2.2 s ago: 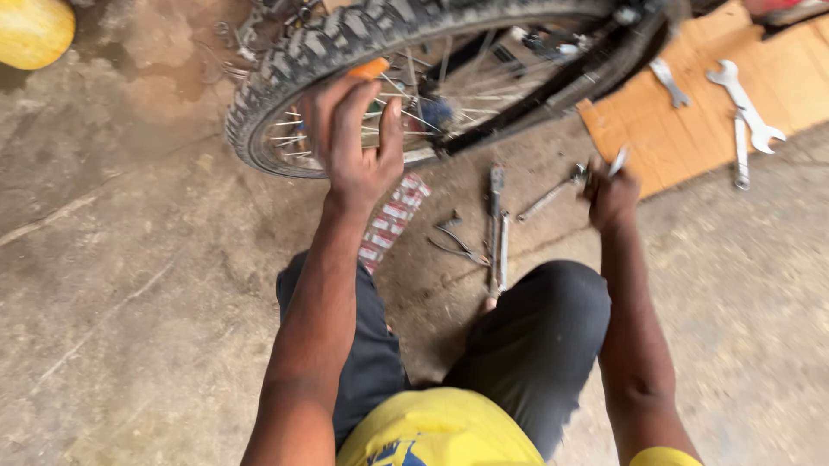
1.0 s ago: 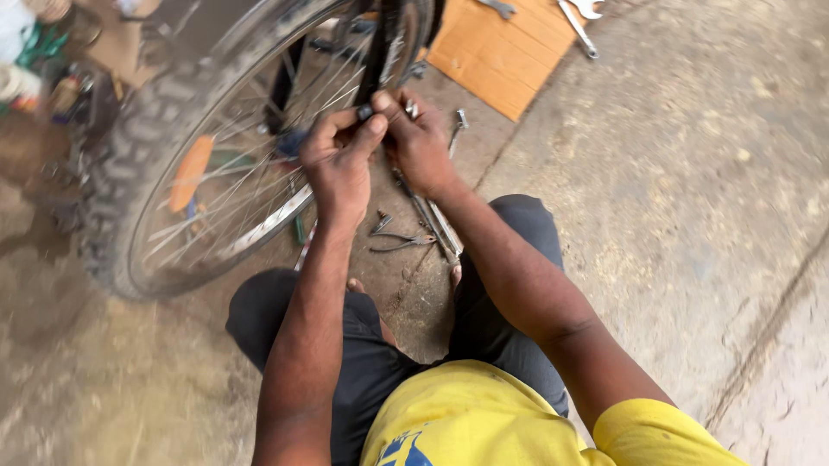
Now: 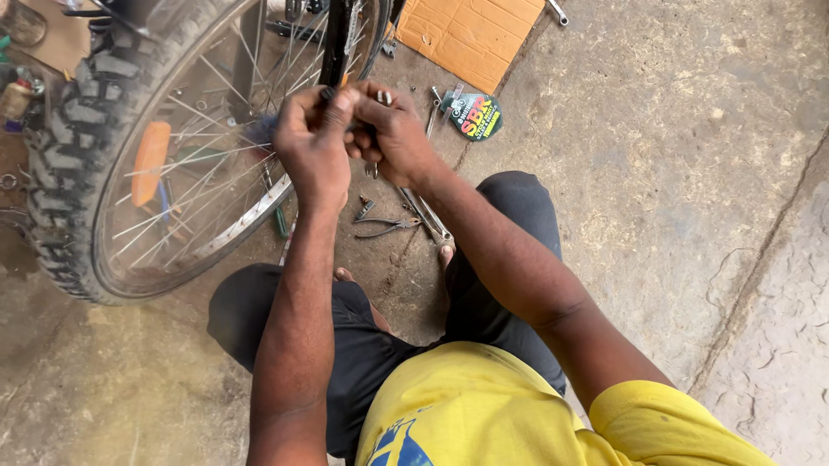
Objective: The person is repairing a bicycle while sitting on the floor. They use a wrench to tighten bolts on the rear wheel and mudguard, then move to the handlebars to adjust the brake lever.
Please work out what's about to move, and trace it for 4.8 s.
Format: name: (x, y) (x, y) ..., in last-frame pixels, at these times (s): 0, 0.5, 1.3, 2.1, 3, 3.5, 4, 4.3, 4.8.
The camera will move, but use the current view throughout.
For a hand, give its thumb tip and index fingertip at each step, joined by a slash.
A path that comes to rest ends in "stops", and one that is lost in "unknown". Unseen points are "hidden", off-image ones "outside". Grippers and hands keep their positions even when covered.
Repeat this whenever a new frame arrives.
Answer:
small silver open-end wrench: (382, 101) (380, 179) (386, 104) (396, 148) (426, 179) (359, 110) (351, 41) (344, 43) (344, 40)
bicycle wheel with knobby tire and black mudguard: (214, 136) (214, 136) (214, 136) (214, 136) (214, 136) (206, 143) (196, 143) (196, 142) (200, 128)
small black brake pad with bolt: (328, 95) (325, 99) (331, 92) hidden hidden (318, 17) hidden hidden hidden
left hand: (343, 98)/(334, 98) (334, 101)/(326, 100) (336, 99)/(332, 91) (292, 68)/(303, 61) (277, 17)/(273, 5) (296, 25)/(296, 17) (291, 27)/(295, 9) (282, 31)/(296, 5) (274, 18)/(301, 36)
right hand: (354, 96)/(344, 106) (347, 92)/(347, 116) (350, 100)/(345, 104) (379, 78)/(371, 69) (402, 127)/(391, 115) (336, 19)/(327, 17) (324, 4)/outside (320, 5)/(321, 2) (315, 20)/(310, 5)

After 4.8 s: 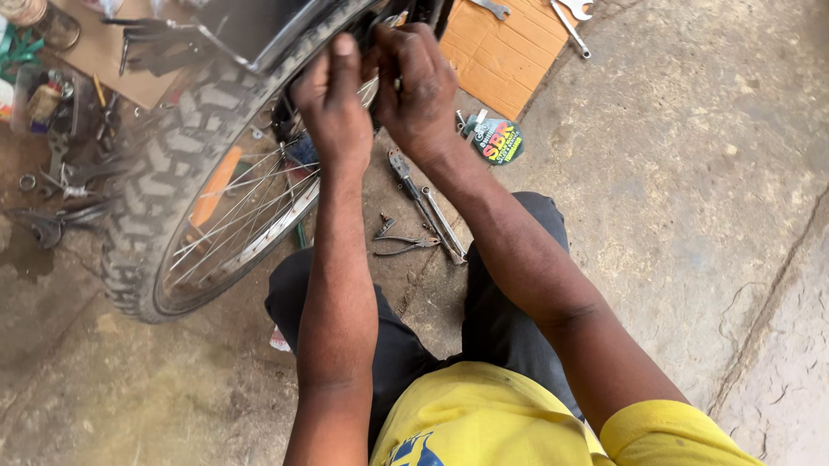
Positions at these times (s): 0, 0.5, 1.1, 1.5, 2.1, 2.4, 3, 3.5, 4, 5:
small silver open-end wrench: (407, 70) (407, 67) (411, 69) (415, 71) (426, 81) (426, 81) (423, 85) (423, 84) hidden hidden
bicycle wheel with knobby tire and black mudguard: (259, 149) (259, 151) (256, 156) (262, 158) (282, 163) (291, 164) (288, 162) stops
left hand: (342, 45)/(363, 63) (330, 50)/(352, 49) (339, 53)/(364, 44) (339, 52)/(365, 50) (357, 63)/(379, 60) (360, 65)/(375, 58) (358, 65)/(384, 62) (360, 66)/(378, 63) (359, 63)/(383, 51) (362, 65)/(382, 62)
right hand: (379, 49)/(379, 36) (360, 46)/(375, 43) (365, 43)/(379, 41) (368, 55)/(386, 42) (387, 57)/(393, 51) (396, 57)/(397, 44) (396, 54)/(395, 46) (394, 57)/(401, 49) (394, 52)/(400, 47) (385, 56)/(392, 59)

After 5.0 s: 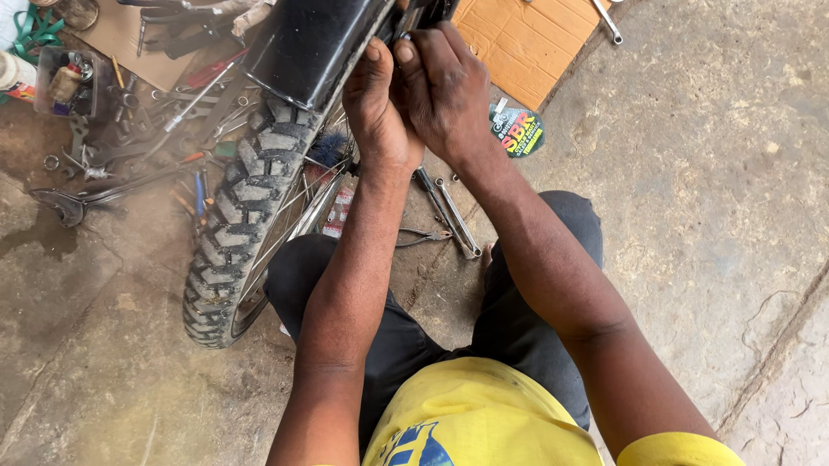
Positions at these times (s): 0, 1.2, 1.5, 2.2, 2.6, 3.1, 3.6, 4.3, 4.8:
small silver open-end wrench: hidden hidden hidden (505, 88) (485, 24) (453, 33) (439, 57) (422, 42) (427, 47)
left hand: (374, 61)/(396, 58) (367, 60)/(396, 72) (369, 52)/(396, 71) (374, 64)/(399, 51) (371, 57)/(399, 58) (375, 56)/(396, 60) (372, 60)/(403, 50) (375, 61)/(407, 47) (372, 53)/(402, 39)
right hand: (399, 52)/(406, 54) (408, 62)/(414, 48) (401, 53)/(411, 57) (517, 34)/(502, 23) (478, 65)/(485, 24) (462, 63)/(461, 29) (453, 57)/(442, 40) (465, 21)/(424, 28) (443, 49)/(461, 53)

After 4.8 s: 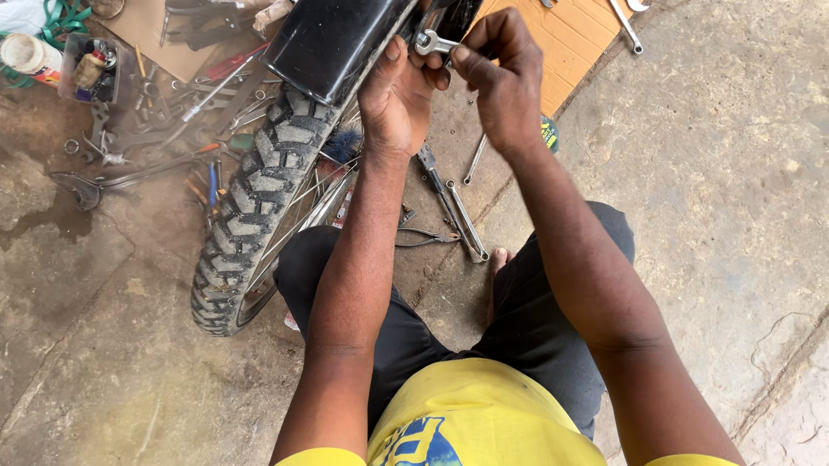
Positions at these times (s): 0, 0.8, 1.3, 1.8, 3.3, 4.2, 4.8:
small silver open-end wrench: (446, 47) (427, 74) (506, 29) (460, 60) (446, 38) (448, 38) (528, 42)
left hand: (391, 51)/(421, 38) (390, 34)/(413, 45) (427, 76)/(421, 70) (395, 61)/(427, 47) (407, 34)/(423, 58) (421, 55)/(428, 69) (414, 107)/(359, 76)
right hand: (462, 50)/(479, 55) (440, 94)/(429, 94) (522, 35)/(507, 56) (472, 56)/(480, 57) (464, 33)/(479, 30) (462, 44)/(479, 51) (525, 71)/(507, 46)

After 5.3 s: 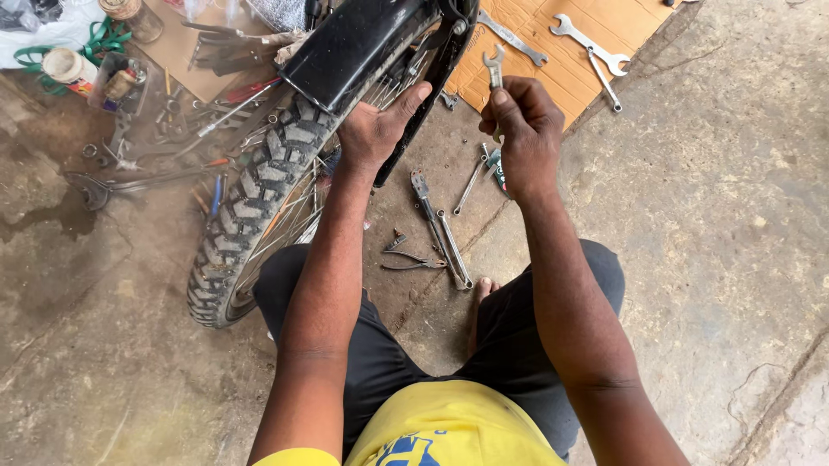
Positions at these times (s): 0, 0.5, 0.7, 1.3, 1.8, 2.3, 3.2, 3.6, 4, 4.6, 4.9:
small silver open-end wrench: (496, 82) (465, 55) (469, 46) (458, 60) (453, 49) (458, 48) (465, 158) (467, 192) (490, 94) (486, 51) (459, 78)
left hand: (418, 92)/(394, 96) (427, 85)/(408, 64) (425, 80)/(413, 76) (418, 75)/(397, 73) (421, 84)/(410, 82) (424, 79)/(418, 78) (429, 93)/(419, 77) (430, 92)/(413, 79) (427, 92)/(416, 83) (430, 91)/(415, 75) (427, 84)/(413, 82)
right hand: (497, 94)/(490, 96) (461, 67)/(464, 52) (464, 53)/(459, 20) (456, 76)/(452, 67) (446, 61)/(448, 61) (449, 60)/(450, 52) (461, 39)/(459, 24) (451, 206)/(457, 194) (494, 111)/(486, 96) (493, 57)/(499, 61) (445, 97)/(447, 101)

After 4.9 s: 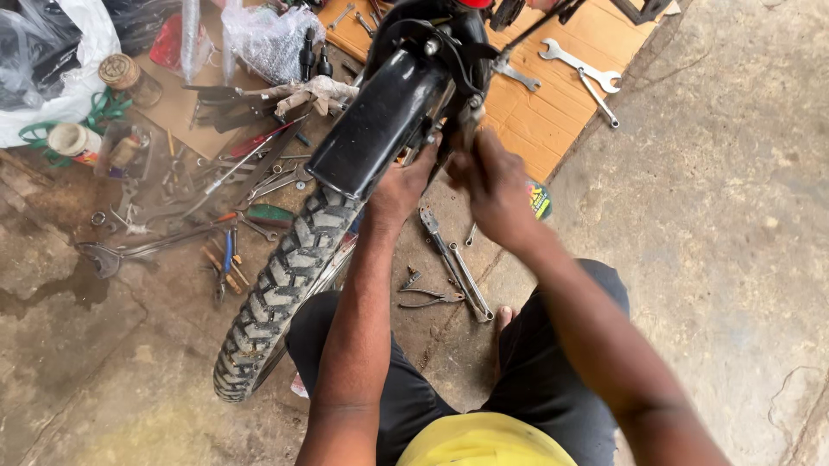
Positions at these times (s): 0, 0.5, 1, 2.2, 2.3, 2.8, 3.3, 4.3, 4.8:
small silver open-end wrench: (469, 132) (505, 88) (468, 122) (489, 114) (491, 110) (493, 105) (495, 119) (498, 100) (496, 111)
left hand: (435, 138)/(421, 136) (438, 138)/(426, 129) (437, 142)/(423, 139) (429, 144)/(424, 135) (427, 146)/(423, 128) (430, 144)/(417, 138) (426, 149)/(418, 128) (439, 139)/(431, 122) (443, 143)/(432, 121)
right hand: (457, 152)/(459, 154) (513, 85)/(532, 78) (452, 139)/(444, 148) (506, 125)/(503, 119) (506, 115)/(510, 115) (507, 121)/(505, 108) (496, 127)/(497, 110) (508, 100)/(515, 105) (505, 113)/(505, 103)

